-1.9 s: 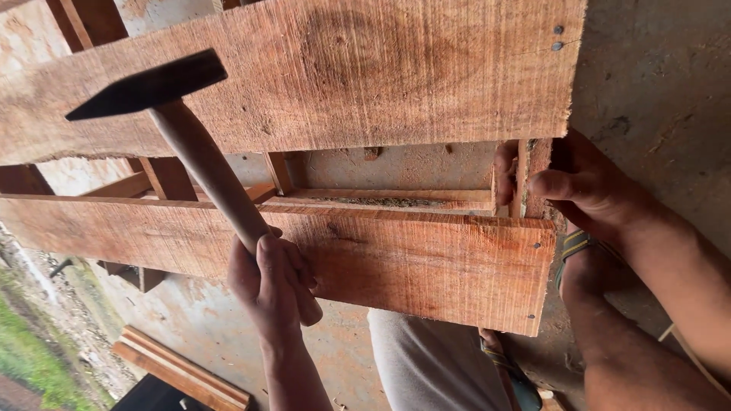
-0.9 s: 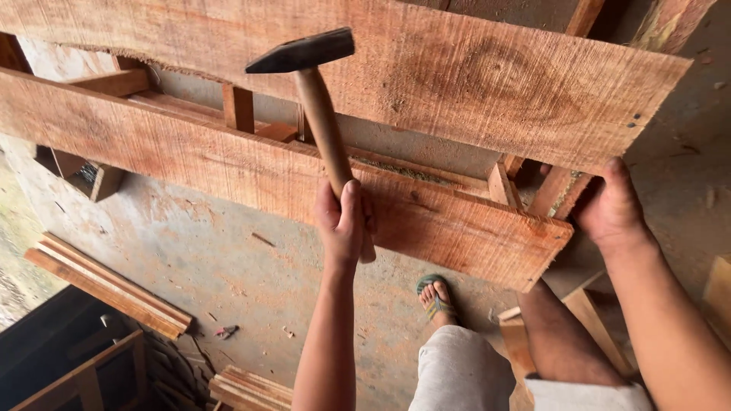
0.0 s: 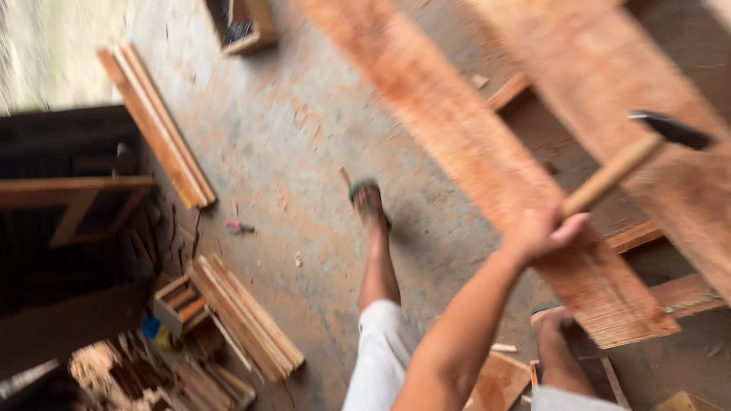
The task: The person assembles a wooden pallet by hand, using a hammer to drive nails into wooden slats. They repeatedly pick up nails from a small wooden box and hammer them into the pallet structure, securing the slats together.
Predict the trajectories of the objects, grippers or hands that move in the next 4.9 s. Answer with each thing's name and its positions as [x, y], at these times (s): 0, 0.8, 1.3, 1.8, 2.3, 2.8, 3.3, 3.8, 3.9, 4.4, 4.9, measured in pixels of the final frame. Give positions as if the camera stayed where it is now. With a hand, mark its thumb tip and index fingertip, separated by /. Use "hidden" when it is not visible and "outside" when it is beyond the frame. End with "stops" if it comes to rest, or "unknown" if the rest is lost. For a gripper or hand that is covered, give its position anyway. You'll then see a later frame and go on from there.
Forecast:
wooden-handled hammer: [611, 174] [313, 181] [331, 173] [327, 169] [243, 169] [290, 160] [401, 142] [506, 167] [506, 167] [542, 145] [554, 135]
steel nail: hidden hidden hidden hidden [251, 91] [373, 129] [542, 181] outside outside outside outside
left hand: [580, 217]/[561, 211] [318, 183]/[325, 186] [337, 178]/[343, 180] [334, 179]/[340, 179] [270, 163]/[264, 165] [328, 177]/[316, 173] [448, 192]/[435, 179] [518, 197]/[515, 170] [524, 198]/[520, 172] [545, 191]/[540, 164] [542, 196]/[541, 172]
right hand: [658, 249]/[694, 235] [257, 70]/[252, 67] [308, 73]/[296, 64] [290, 58]/[290, 56] [260, 86]/[258, 86] [317, 150]/[315, 143] [509, 162]/[511, 153] outside outside outside outside

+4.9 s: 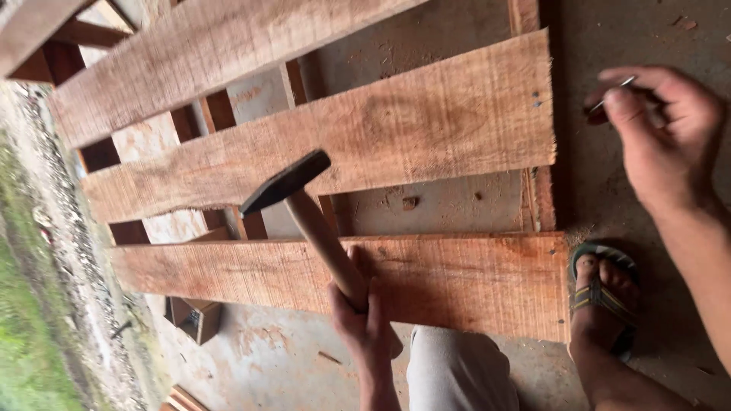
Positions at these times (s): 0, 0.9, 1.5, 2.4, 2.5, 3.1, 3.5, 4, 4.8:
wooden-handled hammer: [323, 242] [306, 278] [314, 254] [303, 238] [303, 235] [300, 244] [298, 247] [284, 272] [287, 275]
steel nail: [612, 94] hidden hidden [597, 148] [586, 158] hidden hidden hidden hidden
left hand: [372, 281]/[354, 265] [365, 296]/[335, 275] [366, 288]/[347, 272] [357, 283]/[337, 272] [357, 282]/[335, 270] [355, 286]/[336, 273] [352, 289]/[335, 277] [348, 292]/[332, 287] [349, 302]/[330, 298]
right hand: [610, 88]/[605, 86] [590, 106]/[577, 103] [565, 136]/[555, 121] [587, 151]/[579, 147] [579, 165]/[572, 158] [581, 169]/[572, 155] [578, 146]/[565, 136] [540, 135]/[528, 96] [532, 112]/[519, 72]

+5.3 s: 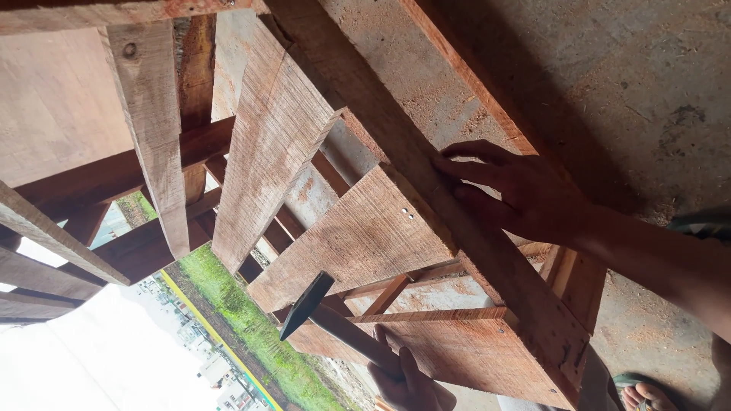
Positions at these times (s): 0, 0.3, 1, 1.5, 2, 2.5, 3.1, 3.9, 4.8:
wooden-handled hammer: [352, 337] [349, 338] [352, 330] [349, 324] [344, 320] [339, 324] [334, 325] [343, 319] [417, 292]
left hand: [402, 352]/[388, 348] [400, 351]/[384, 347] [401, 341]/[386, 340] [398, 339]/[384, 339] [394, 337]/[384, 338] [389, 337]/[378, 341] [383, 338]/[372, 339] [389, 336]/[364, 335] [439, 332]/[420, 322]
right hand: [461, 197]/[437, 164] [462, 199]/[441, 167] [478, 216]/[464, 187] [513, 303]/[481, 235] [525, 313]/[484, 252] [550, 344]/[494, 250] [543, 331]/[487, 253] [510, 229]/[479, 206] unknown

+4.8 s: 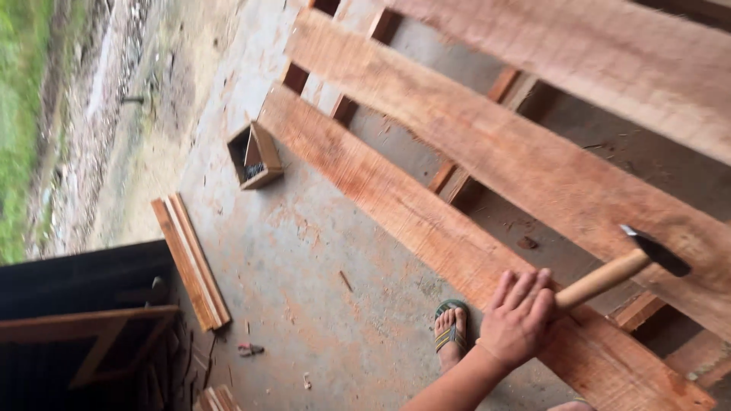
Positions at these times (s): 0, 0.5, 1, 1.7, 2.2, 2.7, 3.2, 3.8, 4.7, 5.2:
wooden-handled hammer: [602, 280] [599, 282] [382, 276] [340, 212] [343, 212] [348, 157] [355, 104] [353, 37] [370, 4] [283, 92]
left hand: [559, 314]/[548, 290] [556, 315]/[549, 288] [368, 309]/[361, 291] [334, 246]/[326, 230] [336, 246]/[330, 231] [343, 182]/[329, 162] [344, 139]/[338, 114] [344, 69]/[329, 35] [352, 65]/[339, 30] [333, 72]/[329, 49]

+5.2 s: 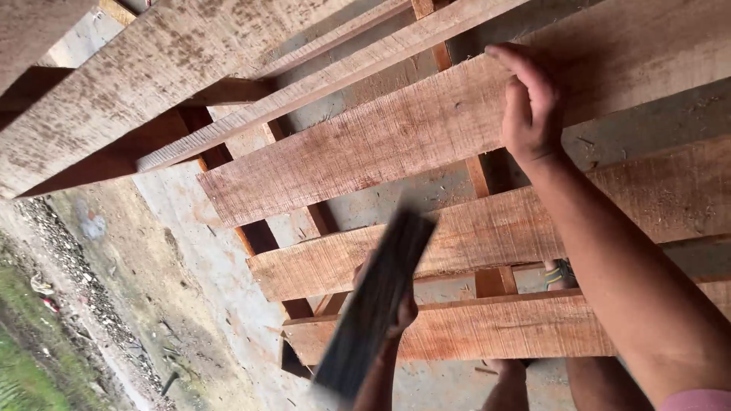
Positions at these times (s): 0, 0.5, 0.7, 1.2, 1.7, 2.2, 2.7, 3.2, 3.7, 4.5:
wooden-handled hammer: [375, 299] [422, 179] [415, 206] [389, 325] [421, 161] [404, 194] [327, 367] [281, 385] [270, 381] [286, 369]
left hand: [412, 255]/[397, 233] [413, 229]/[401, 227] [418, 227]/[403, 219] [395, 241]/[390, 252] [409, 219]/[398, 228] [402, 245]/[389, 250] [341, 374]/[345, 377] [283, 381]/[290, 381] [273, 379]/[278, 379] [290, 370]/[295, 369]
right hand: [523, 79]/[497, 51] [524, 78]/[501, 52] [523, 78]/[502, 51] [523, 82]/[505, 51] [517, 74]/[504, 40] [526, 85]/[528, 53] [467, 222]/[464, 207] [236, 323]/[229, 318] [276, 301]/[267, 297] [271, 292]/[269, 288]

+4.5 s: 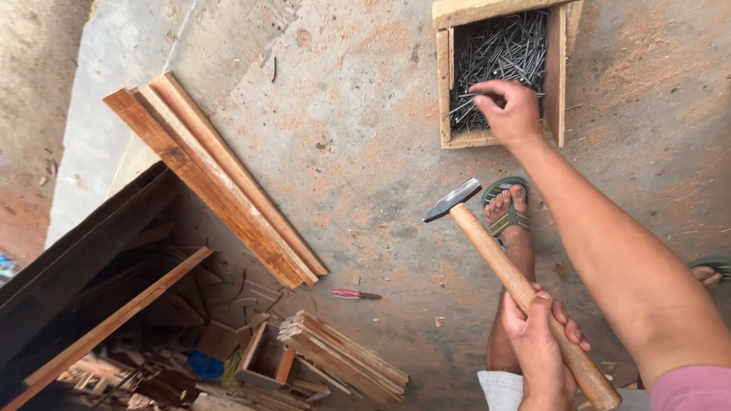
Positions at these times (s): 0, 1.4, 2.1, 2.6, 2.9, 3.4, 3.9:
wooden-handled hammer: [508, 277] [531, 243] [626, 309] [625, 298] [575, 242] [624, 215] [663, 219]
steel nail: [477, 94] outside outside outside outside outside outside
left hand: [546, 295]/[539, 290] [557, 262]/[550, 262] [645, 323]/[638, 324] [640, 324]/[631, 316] [585, 266]/[577, 263] [627, 249]/[619, 237] [649, 262]/[645, 250]
right hand: [477, 102]/[475, 92] outside outside outside outside outside outside

